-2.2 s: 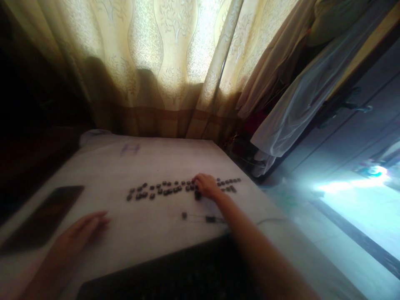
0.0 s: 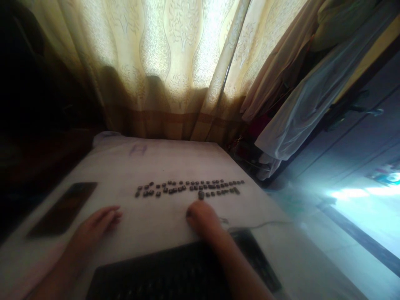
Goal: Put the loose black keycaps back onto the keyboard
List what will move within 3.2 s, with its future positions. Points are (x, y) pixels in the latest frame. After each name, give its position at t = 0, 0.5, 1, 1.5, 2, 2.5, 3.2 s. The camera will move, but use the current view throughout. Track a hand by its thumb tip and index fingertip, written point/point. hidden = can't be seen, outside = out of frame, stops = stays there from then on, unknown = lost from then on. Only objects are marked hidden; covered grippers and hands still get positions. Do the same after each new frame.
right hand: (191, 218)/(189, 215) (193, 214)/(189, 212) (195, 214)/(191, 209) (200, 211)/(195, 205) (195, 213)/(192, 212) stops

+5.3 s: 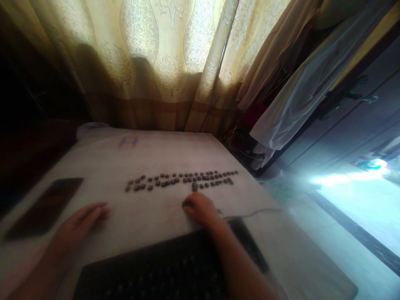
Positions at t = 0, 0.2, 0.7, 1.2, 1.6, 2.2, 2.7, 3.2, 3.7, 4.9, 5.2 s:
small black keycap: (184, 204) (184, 205) (185, 201) (212, 230) (216, 261) (221, 289) outside outside outside hidden hidden
right hand: (187, 207)/(185, 204) (186, 207)/(185, 204) (187, 205)/(185, 201) (217, 236)/(208, 235) (221, 277)/(213, 262) outside/(219, 286) outside outside (219, 299)/outside (211, 256)/(205, 253) (208, 253)/(202, 253)

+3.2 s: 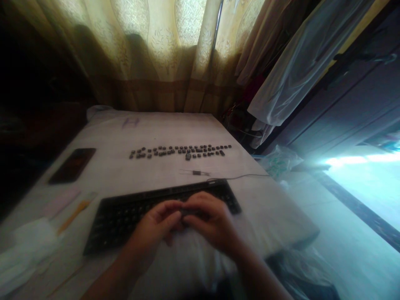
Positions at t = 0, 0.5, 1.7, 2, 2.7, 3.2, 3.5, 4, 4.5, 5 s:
small black keycap: (183, 213) (183, 215) hidden hidden hidden hidden hidden hidden hidden (190, 192)
left hand: (183, 212)/(181, 207) (181, 211)/(177, 210) (140, 206)/(142, 201) (165, 219)/(172, 212) (173, 209)/(180, 202) (177, 202)/(183, 201) (177, 202)/(183, 200) (182, 199)/(185, 189) (190, 192)/(191, 187) (186, 196)/(188, 188)
right hand: (186, 216)/(181, 210) (188, 212)/(187, 211) (193, 199)/(189, 197) (192, 198)/(187, 198) (189, 198)/(186, 201) (185, 200)/(183, 202) (186, 197)/(185, 201) (192, 186)/(191, 195) (195, 184)/(193, 193) (193, 193)/(190, 193)

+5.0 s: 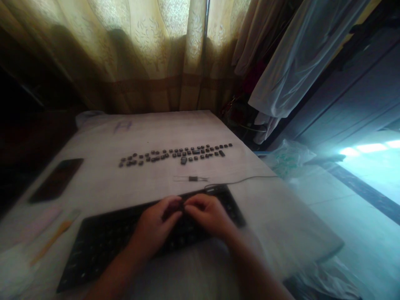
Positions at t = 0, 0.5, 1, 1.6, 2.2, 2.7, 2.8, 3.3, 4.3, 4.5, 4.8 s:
small black keycap: (183, 206) (185, 207) (168, 212) (176, 216) (181, 211) stops
left hand: (178, 212)/(181, 201) (180, 213)/(182, 205) (167, 213)/(169, 208) (173, 219)/(176, 212) (176, 216)/(179, 211) (175, 215)/(180, 211) (175, 216)/(179, 211) stops
right hand: (186, 207)/(183, 207) (186, 207)/(184, 210) (190, 203)/(188, 207) (192, 203)/(189, 207) (185, 212)/(180, 209) (182, 215)/(181, 212) stops

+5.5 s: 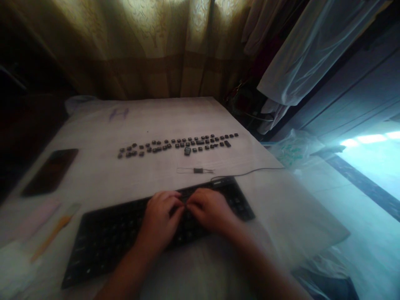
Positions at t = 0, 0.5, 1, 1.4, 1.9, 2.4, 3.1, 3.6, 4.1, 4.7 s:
small black keycap: (186, 205) (185, 206) (184, 207) (183, 208) (183, 210) (182, 208) hidden hidden (160, 217) hidden
left hand: (180, 207)/(183, 209) (180, 204)/(181, 207) (183, 211)/(180, 203) (178, 213)/(182, 204) (181, 215)/(181, 205) (178, 212)/(179, 205) (153, 204)/(156, 202) (164, 222)/(170, 209) (158, 223)/(163, 202) (159, 215)/(166, 206)
right hand: (189, 204)/(186, 207) (187, 206)/(184, 206) (188, 201)/(184, 204) (187, 211)/(179, 204) (184, 215)/(182, 210) (186, 211)/(181, 210) (184, 209)/(181, 203) (166, 218)/(166, 211) (161, 222)/(155, 216) (183, 201)/(177, 203)

